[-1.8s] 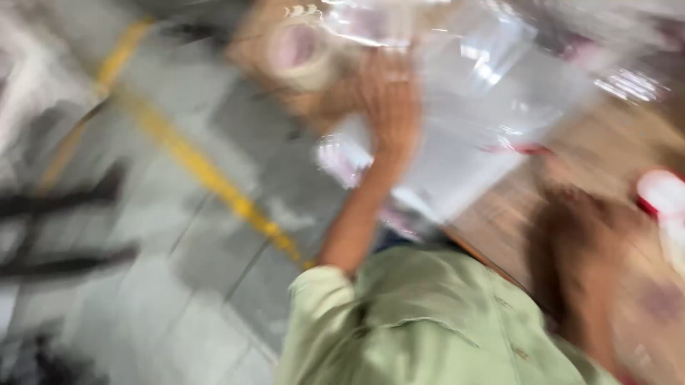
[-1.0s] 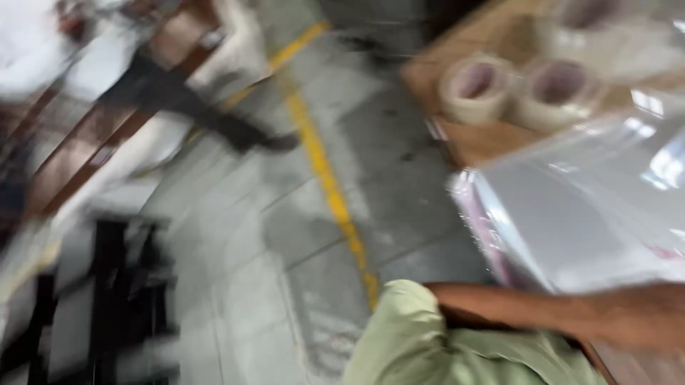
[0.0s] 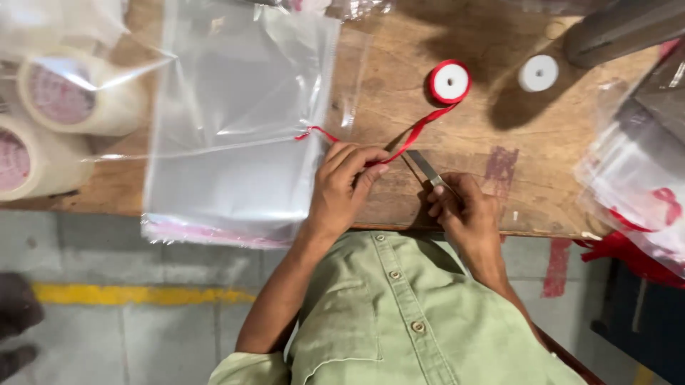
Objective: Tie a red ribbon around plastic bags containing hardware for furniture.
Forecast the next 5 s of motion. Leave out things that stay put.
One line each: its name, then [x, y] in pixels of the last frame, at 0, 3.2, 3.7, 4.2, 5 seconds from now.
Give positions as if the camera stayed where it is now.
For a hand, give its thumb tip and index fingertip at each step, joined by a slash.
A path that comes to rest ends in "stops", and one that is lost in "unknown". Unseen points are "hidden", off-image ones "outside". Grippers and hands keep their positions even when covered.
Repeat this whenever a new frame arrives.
small knife with pale handle: [432, 176] hidden hidden hidden [458, 153]
clear plastic bag: [171, 91] hidden hidden hidden [220, 111]

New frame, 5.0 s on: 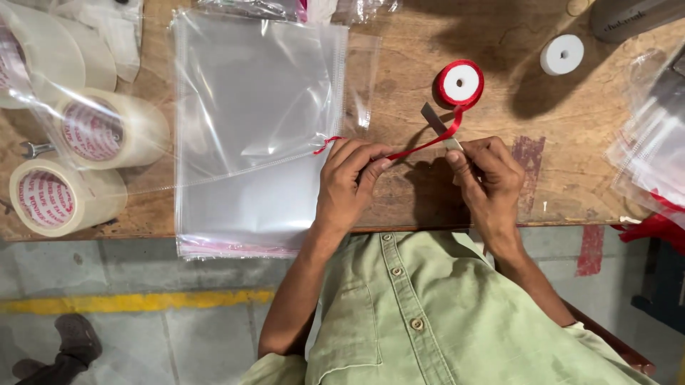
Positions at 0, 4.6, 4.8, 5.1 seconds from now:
small knife with pale handle: [443, 132] [462, 104] stops
clear plastic bag: [187, 118] hidden hidden outside
left hand: [390, 162]/[389, 149] [502, 374]/[526, 347] [503, 228]/[549, 229] [580, 170]/[612, 159]

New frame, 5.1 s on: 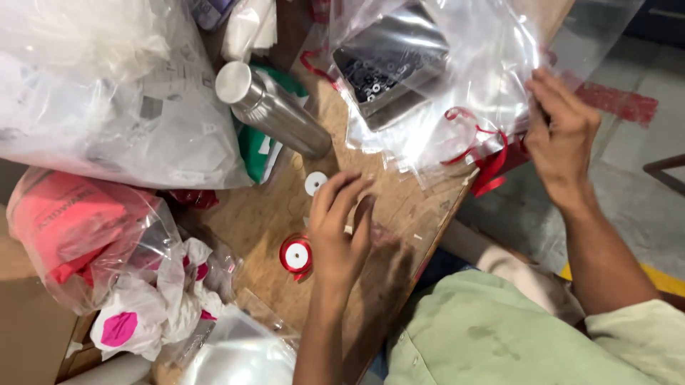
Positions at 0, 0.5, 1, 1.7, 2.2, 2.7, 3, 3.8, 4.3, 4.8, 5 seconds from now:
red ribbon spool: [296, 255] [296, 255] [296, 255] [296, 255] [292, 294] [297, 292] [294, 310] [290, 311] hidden hidden hidden
clear plastic bag: [573, 48] [601, 58] [468, 100] [411, 143] hidden hidden hidden hidden hidden hidden hidden
small cardboard box of hardware: [391, 62] [376, 78] [364, 75] [338, 110] hidden hidden hidden hidden hidden hidden hidden
left hand: [368, 197]/[363, 179] [373, 123]/[372, 122] [361, 115]/[357, 113] [355, 216]/[351, 193] outside outside outside outside outside outside outside
right hand: [533, 102]/[530, 82] [547, 114]/[549, 89] [486, 164]/[473, 143] [473, 185]/[457, 165] [312, 312]/[293, 311] [295, 289]/[292, 291] [281, 304]/[286, 305] [276, 347]/[276, 345] [289, 343]/[285, 339] [277, 339]/[270, 323] [280, 333]/[282, 326]

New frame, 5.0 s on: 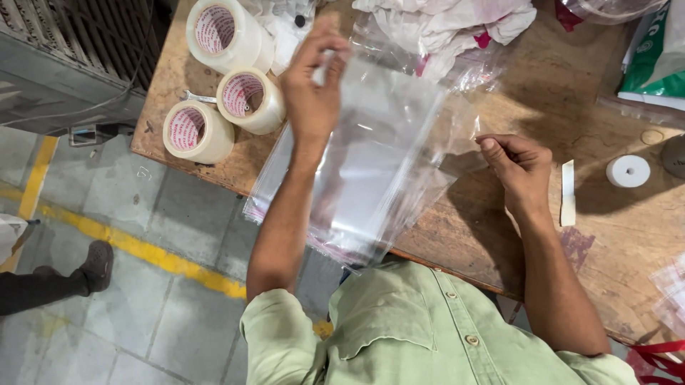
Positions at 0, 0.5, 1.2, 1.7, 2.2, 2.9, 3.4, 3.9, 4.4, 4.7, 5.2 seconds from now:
clear plastic bag: [380, 150] [204, 69] [425, 112] [431, 118] [447, 134] [452, 134] [453, 137] [454, 135] [457, 130] stops
left hand: [347, 55]/[346, 44] [89, 19]/outside [443, 156]/[445, 142] [451, 167]/[446, 144] [456, 176]/[458, 168] [448, 179]/[447, 149] [449, 183]/[453, 161] [440, 175]/[456, 164] [441, 165]/[452, 161] [445, 178]/[451, 163] [448, 174]/[451, 169]
right hand: [484, 144]/[482, 139] [520, 130]/[535, 114] [514, 178]/[516, 167] [465, 176]/[467, 161] [461, 182]/[463, 170] [460, 175]/[463, 171] [454, 177]/[460, 171] [454, 180]/[458, 173] [454, 177]/[461, 172] [456, 180]/[475, 173] [439, 192]/[454, 163]

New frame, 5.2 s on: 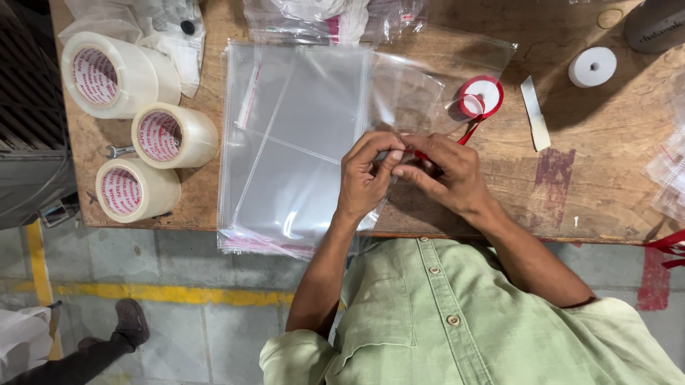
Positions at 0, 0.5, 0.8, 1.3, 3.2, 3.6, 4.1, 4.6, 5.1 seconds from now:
red ribbon spool: [482, 96] [478, 98] [477, 93] [483, 85] hidden [487, 138] [502, 142] [500, 135] [492, 117]
clear plastic bag: [391, 105] [389, 107] [388, 101] [385, 90] [384, 62] [379, 128] [395, 123] [396, 118] [397, 104]
left hand: [401, 152]/[403, 146] [397, 157]/[400, 154] [402, 158]/[401, 142] [399, 164]/[394, 157] [446, 149]/[450, 129] [416, 178]/[422, 161] [423, 184]/[433, 167] [416, 180]/[425, 166] [437, 175]/[439, 162]
right hand: [399, 174]/[404, 138] [410, 156]/[408, 145] [412, 153]/[409, 142] [409, 159]/[406, 146] [474, 155]/[466, 145] [442, 194]/[439, 181] [443, 190]/[450, 178] [434, 195]/[444, 176] [457, 173]/[459, 164]

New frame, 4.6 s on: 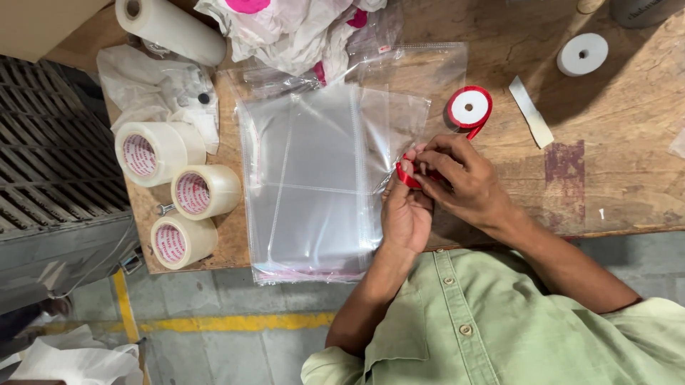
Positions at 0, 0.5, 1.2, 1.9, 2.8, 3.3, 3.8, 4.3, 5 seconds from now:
red ribbon spool: [469, 107] [460, 94] [457, 127] [475, 138] [480, 136] [477, 139] [472, 140] [476, 132] [481, 129]
clear plastic bag: [369, 112] [373, 103] [360, 143] [380, 141] [379, 146] [377, 144] [380, 148] [380, 142] [381, 136]
left hand: [403, 167]/[410, 153] [427, 161]/[428, 149] [414, 185]/[423, 178] [423, 198]/[424, 188] [429, 208]/[426, 187] [423, 215]/[425, 195] [429, 210]/[423, 199] [431, 215]/[424, 212] [439, 224]/[434, 215]
right hand: [417, 175]/[420, 154] [440, 153]/[440, 144] [429, 196]/[423, 185] [445, 204]/[443, 191] [442, 198]/[435, 183] [435, 198]/[433, 190] [438, 202]/[434, 197] [465, 207]/[450, 193] [482, 205]/[470, 198]

